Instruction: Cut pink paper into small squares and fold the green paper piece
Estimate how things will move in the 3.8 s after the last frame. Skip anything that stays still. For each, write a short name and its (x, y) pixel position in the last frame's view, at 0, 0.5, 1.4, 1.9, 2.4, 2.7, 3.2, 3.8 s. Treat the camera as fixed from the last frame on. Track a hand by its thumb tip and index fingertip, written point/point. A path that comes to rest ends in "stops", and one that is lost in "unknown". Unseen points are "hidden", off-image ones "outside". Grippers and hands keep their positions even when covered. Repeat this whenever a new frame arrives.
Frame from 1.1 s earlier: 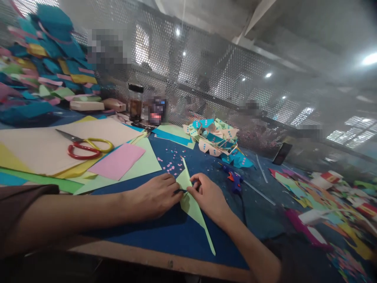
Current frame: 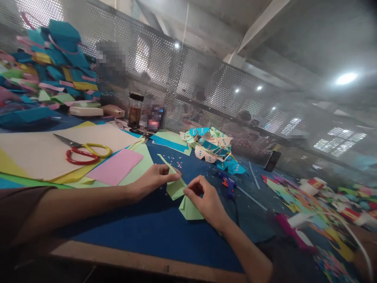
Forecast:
folded light green paper piece: (182, 193) (184, 189) (183, 171) (178, 173) (176, 174) (174, 171) (169, 162) (167, 162)
left hand: (182, 176)/(178, 179) (181, 175)/(174, 183) (186, 171)/(184, 176) (184, 172)/(179, 177) (183, 169)/(178, 173) (182, 168)/(178, 172) stops
right hand: (186, 190)/(189, 191) (188, 186)/(191, 194) (190, 171)/(193, 181) (185, 174)/(188, 184) (184, 177)/(187, 188) stops

